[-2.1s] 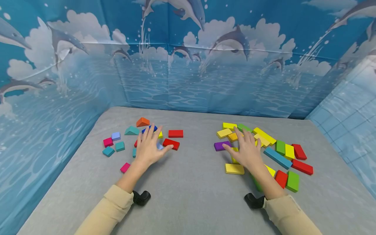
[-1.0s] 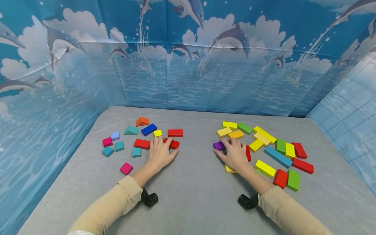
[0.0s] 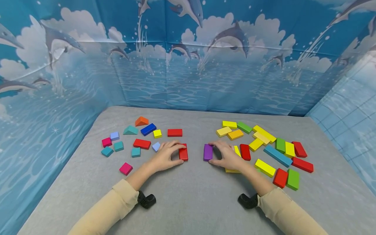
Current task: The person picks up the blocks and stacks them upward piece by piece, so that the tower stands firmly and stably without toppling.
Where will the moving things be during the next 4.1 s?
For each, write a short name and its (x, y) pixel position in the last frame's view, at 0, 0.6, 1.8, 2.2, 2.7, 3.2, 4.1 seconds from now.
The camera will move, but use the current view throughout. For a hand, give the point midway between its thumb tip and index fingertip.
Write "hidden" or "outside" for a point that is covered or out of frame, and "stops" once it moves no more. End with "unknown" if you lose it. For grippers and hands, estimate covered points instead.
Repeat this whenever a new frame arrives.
red rectangular block: (183, 152) (180, 163) stops
purple rectangular block: (208, 152) (190, 163) stops
red rectangular block: (175, 133) (175, 133) (175, 133) (175, 133) (176, 136) (176, 136) (197, 161)
bright yellow rectangular block: (237, 151) (237, 151) (237, 151) (237, 151) (235, 153) (235, 153) (212, 160)
left hand: (190, 154) (187, 164) (181, 142) (181, 136) (180, 138) (184, 137) (206, 161)
right hand: (215, 153) (196, 164) (220, 149) (239, 152) (240, 153) (240, 153) (217, 159)

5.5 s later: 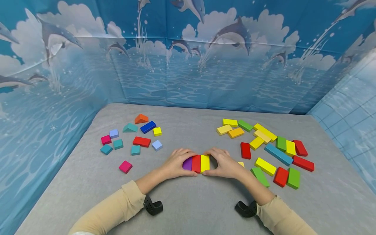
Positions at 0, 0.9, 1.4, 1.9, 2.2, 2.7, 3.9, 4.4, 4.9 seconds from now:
pale yellow rectangular block: (241, 164) (241, 164) (235, 166) (205, 147) (191, 146) (186, 148) stops
left hand: (204, 165) (187, 162) (184, 165) stops
right hand: (209, 164) (238, 164) (242, 167) (214, 149) (200, 148) (195, 147) (205, 138) (238, 129) (243, 133)

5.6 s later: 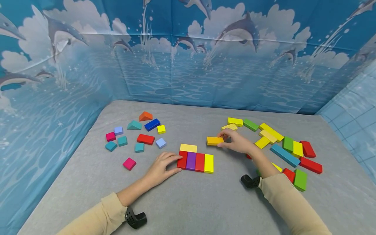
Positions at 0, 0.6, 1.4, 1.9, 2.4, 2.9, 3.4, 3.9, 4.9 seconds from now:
orange-yellow rectangular block: (215, 141) (206, 148) stops
pale yellow rectangular block: (230, 127) (230, 127) (230, 127) (230, 127) (229, 129) (224, 130) (198, 156) (186, 172) (185, 174)
right hand: (224, 142) (214, 148) (213, 150) (229, 128) (237, 129) (232, 131) (206, 157) (194, 174) (197, 165)

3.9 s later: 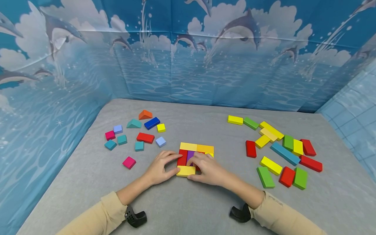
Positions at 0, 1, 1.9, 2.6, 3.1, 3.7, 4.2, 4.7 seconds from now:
bright yellow rectangular block: (235, 120) (235, 120) (235, 119) (232, 120) (214, 136) (206, 174) stops
right hand: (194, 173) (197, 164) (243, 120) (239, 121) (223, 138) (214, 175) stops

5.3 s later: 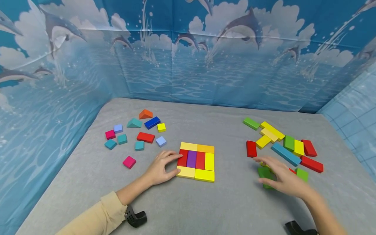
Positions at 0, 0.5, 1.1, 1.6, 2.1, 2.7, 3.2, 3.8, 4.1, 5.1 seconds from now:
green rectangular block: (266, 176) (266, 178) (241, 165) (195, 158) (188, 157) stops
green rectangular block: (303, 174) (303, 174) (303, 174) (303, 174) (303, 174) (303, 174) (303, 174) (301, 178) (303, 179) (208, 160)
left hand: (187, 163) (187, 163) (187, 163) (187, 163) (187, 161) (193, 158) stops
right hand: (260, 171) (270, 179) (245, 167) (200, 159) (193, 158) (211, 156) (291, 166) (306, 179) (309, 178) (214, 160)

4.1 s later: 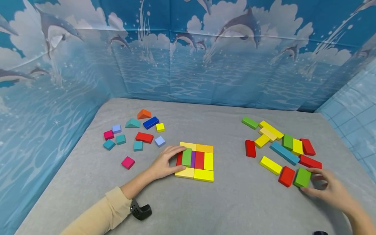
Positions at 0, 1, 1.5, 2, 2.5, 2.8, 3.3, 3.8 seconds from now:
green rectangular block: (302, 178) (206, 160) stops
long teal-blue block: (285, 153) (285, 153) (285, 153) (285, 153) (285, 153) (285, 153) (284, 151) (235, 140)
right hand: (307, 177) (213, 160) (211, 160) (232, 146) (287, 150) (296, 159) (297, 155) (250, 145)

